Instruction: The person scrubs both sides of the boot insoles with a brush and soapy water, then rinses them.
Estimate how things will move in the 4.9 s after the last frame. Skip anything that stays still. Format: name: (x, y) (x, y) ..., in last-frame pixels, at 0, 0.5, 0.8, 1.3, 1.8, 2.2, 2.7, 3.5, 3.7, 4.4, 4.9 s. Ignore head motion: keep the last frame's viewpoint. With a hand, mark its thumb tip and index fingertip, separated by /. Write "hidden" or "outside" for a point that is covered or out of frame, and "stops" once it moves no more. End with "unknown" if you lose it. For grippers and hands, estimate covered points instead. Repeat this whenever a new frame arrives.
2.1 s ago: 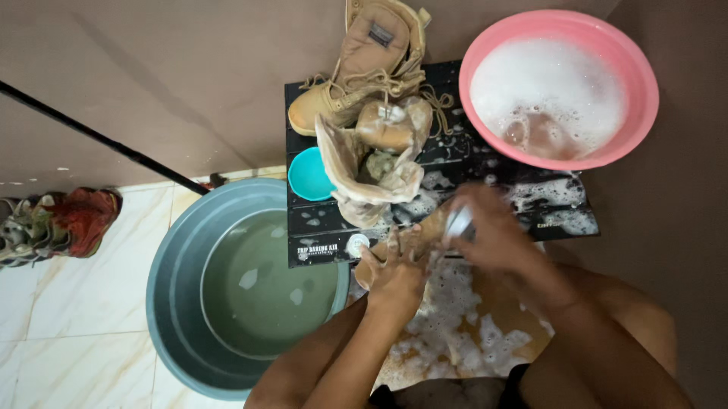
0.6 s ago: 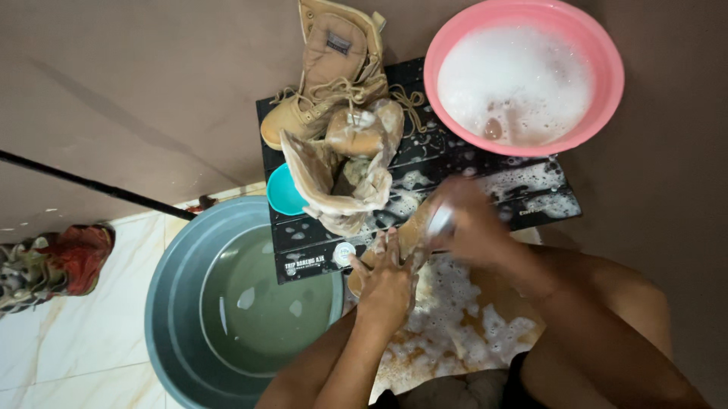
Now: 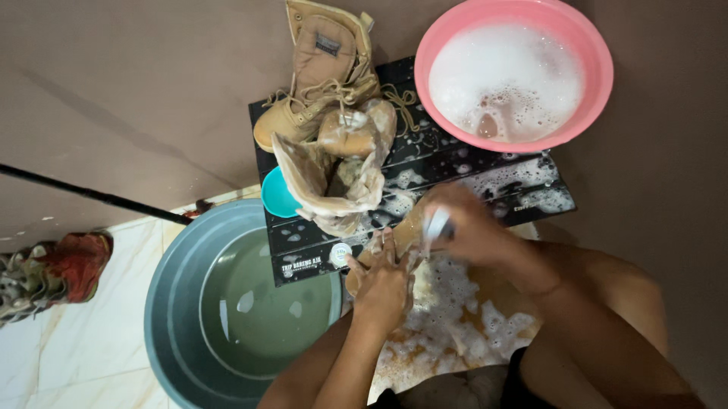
pale blue scrub brush: (437, 225) (432, 237) (434, 228) (421, 233) (424, 223) (444, 182) (434, 207) (425, 213) (421, 221) (431, 201) (444, 182)
tan boot insole: (404, 235) (406, 236) (407, 236) (401, 239) (403, 238) (415, 232) (413, 234) (410, 239) (408, 239) (414, 234) (421, 229)
left hand: (409, 278)/(415, 250) (411, 276)/(417, 247) (411, 275)/(402, 235) (415, 276)/(400, 243) (415, 276)/(402, 245) (416, 276)/(403, 244) (421, 279)/(403, 251) (423, 279)/(405, 251) (423, 279)/(406, 249) (421, 277)/(418, 251) (425, 275)/(424, 252)
right hand: (423, 237)/(427, 221) (419, 257)/(426, 233) (419, 247)/(424, 222) (412, 250)/(414, 229) (407, 242)/(415, 221) (431, 196)/(447, 173) (424, 225)/(429, 197) (416, 229)/(422, 205) (409, 242)/(414, 221) (419, 214)/(426, 200) (432, 195)/(446, 174)

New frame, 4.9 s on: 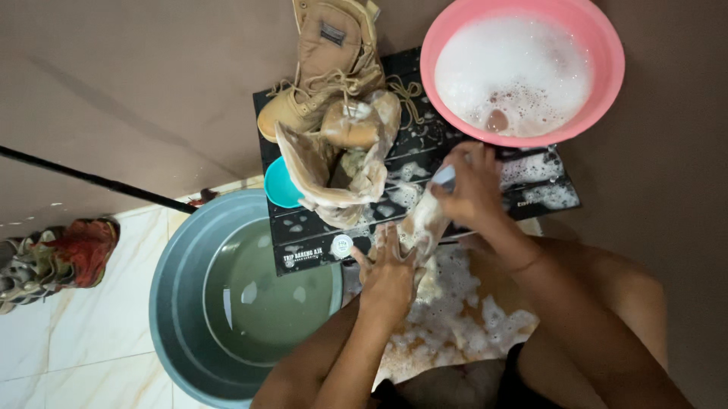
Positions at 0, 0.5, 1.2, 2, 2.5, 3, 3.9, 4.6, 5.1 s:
pale blue scrub brush: (445, 177) (433, 194) (442, 206) (444, 184) (441, 184) (431, 203) (445, 179) (428, 227) (441, 220)
left hand: (423, 270)/(423, 247) (420, 273)/(419, 253) (421, 273)/(417, 255) (422, 270)/(416, 254) (425, 269)/(418, 255) (424, 270)/(417, 255) (422, 270)/(417, 253) (422, 271)/(416, 259) (421, 269)/(415, 259)
right hand: (432, 191)/(447, 169) (425, 211)/(428, 186) (426, 219)/(439, 197) (434, 198)/(444, 178) (429, 197)/(437, 169) (426, 217)/(422, 195) (430, 192)/(438, 175) (412, 247)/(418, 221) (424, 231)/(435, 211)

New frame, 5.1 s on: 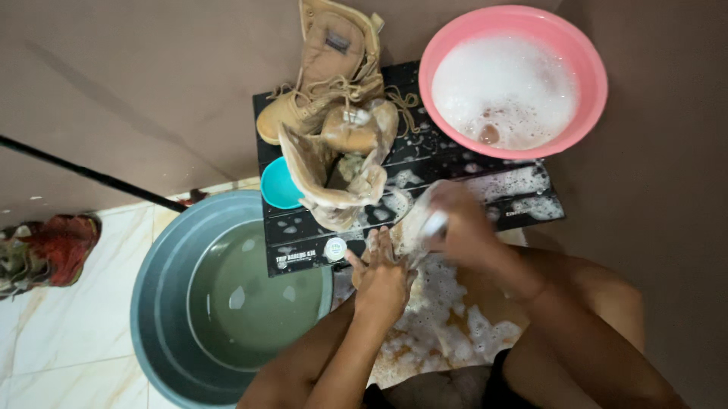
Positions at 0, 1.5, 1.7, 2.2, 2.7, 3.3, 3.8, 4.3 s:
pale blue scrub brush: (435, 225) (456, 195) (439, 227) (439, 233) (456, 196) (425, 212) (438, 189) (441, 199)
tan boot insole: (412, 227) (425, 221) (418, 217) (420, 219) (426, 219) (413, 230) (420, 229) (421, 227)
right hand: (418, 235)/(429, 216) (442, 211)/(454, 196) (429, 241)/(435, 223) (426, 248)/(434, 229) (444, 208)/(453, 192) (411, 218)/(422, 205) (428, 200)/(440, 184) (430, 210)/(436, 198)

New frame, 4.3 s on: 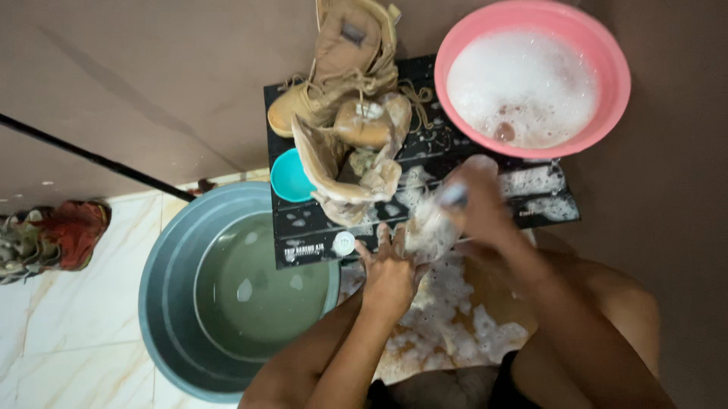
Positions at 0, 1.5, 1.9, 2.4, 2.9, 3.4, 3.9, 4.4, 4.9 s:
pale blue scrub brush: (453, 195) (483, 190) (452, 227) (476, 182) (469, 193) (439, 240) (439, 216) (456, 190) (443, 193)
right hand: (441, 207)/(448, 194) (468, 204)/(482, 186) (437, 244)/(445, 225) (460, 195)/(473, 175) (456, 204)/(465, 192) (434, 258)/(434, 236) (428, 230)/(438, 213) (445, 201)/(460, 184) (436, 206)/(442, 187)

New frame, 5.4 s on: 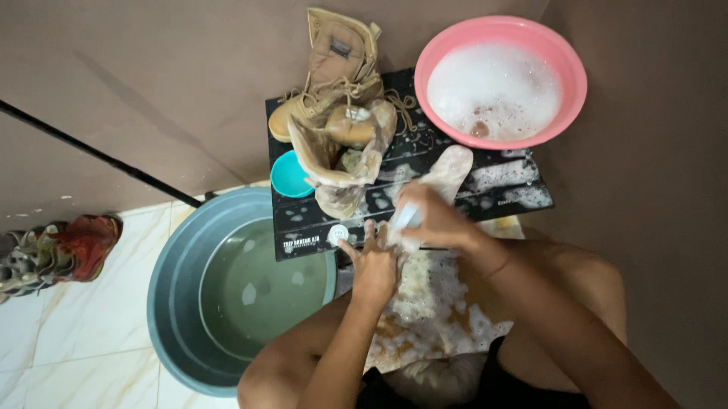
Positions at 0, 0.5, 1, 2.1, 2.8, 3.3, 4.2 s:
pale blue scrub brush: (406, 217) (402, 210) (439, 174) (450, 177) (438, 219) (443, 176) (436, 214)
tan boot insole: (435, 187) (439, 181) (418, 207) (422, 203) (423, 200) (420, 205) (408, 199)
left hand: (408, 253)/(399, 252) (407, 251)/(401, 249) (409, 253)/(400, 250) (408, 252)/(400, 248) (410, 251)/(401, 250) (410, 250)/(402, 247) (394, 239)/(390, 208)
right hand: (403, 232)/(400, 213) (392, 218)/(397, 204) (426, 182)/(444, 160) (437, 189)/(446, 172) (422, 233)/(431, 216) (432, 183)/(445, 170) (428, 234)/(415, 195)

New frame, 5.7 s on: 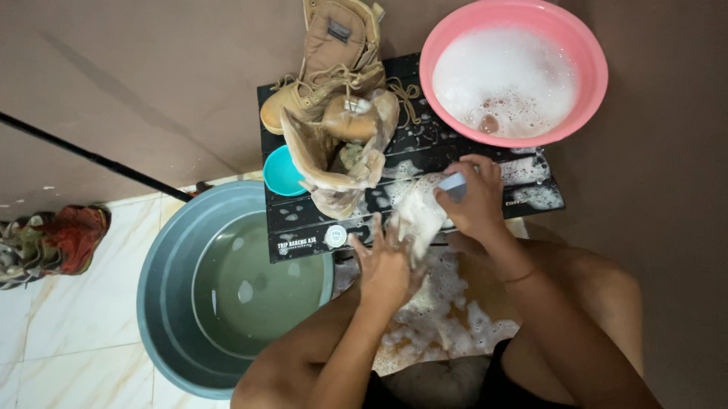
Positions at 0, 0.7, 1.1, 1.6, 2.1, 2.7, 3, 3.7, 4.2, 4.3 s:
pale blue scrub brush: (453, 185) (456, 182) (424, 219) (441, 202) (453, 183) (426, 185) (411, 199) (435, 166) (413, 197) (429, 181)
tan boot insole: (416, 220) (412, 217) (404, 219) (408, 222) (412, 216) (406, 223) (400, 228) (409, 217) stops
left hand: (431, 265)/(411, 244) (415, 254)/(407, 239) (411, 256)/(404, 241) (413, 255)/(405, 241) stops
right hand: (438, 194)/(450, 175) (441, 194)/(454, 179) (406, 238)/(415, 215) (434, 216)/(439, 199) (438, 194)/(453, 178) (418, 197)/(419, 183) (400, 211)/(404, 194) (423, 179)/(429, 163) (404, 214)/(407, 195) (420, 198)/(425, 182)

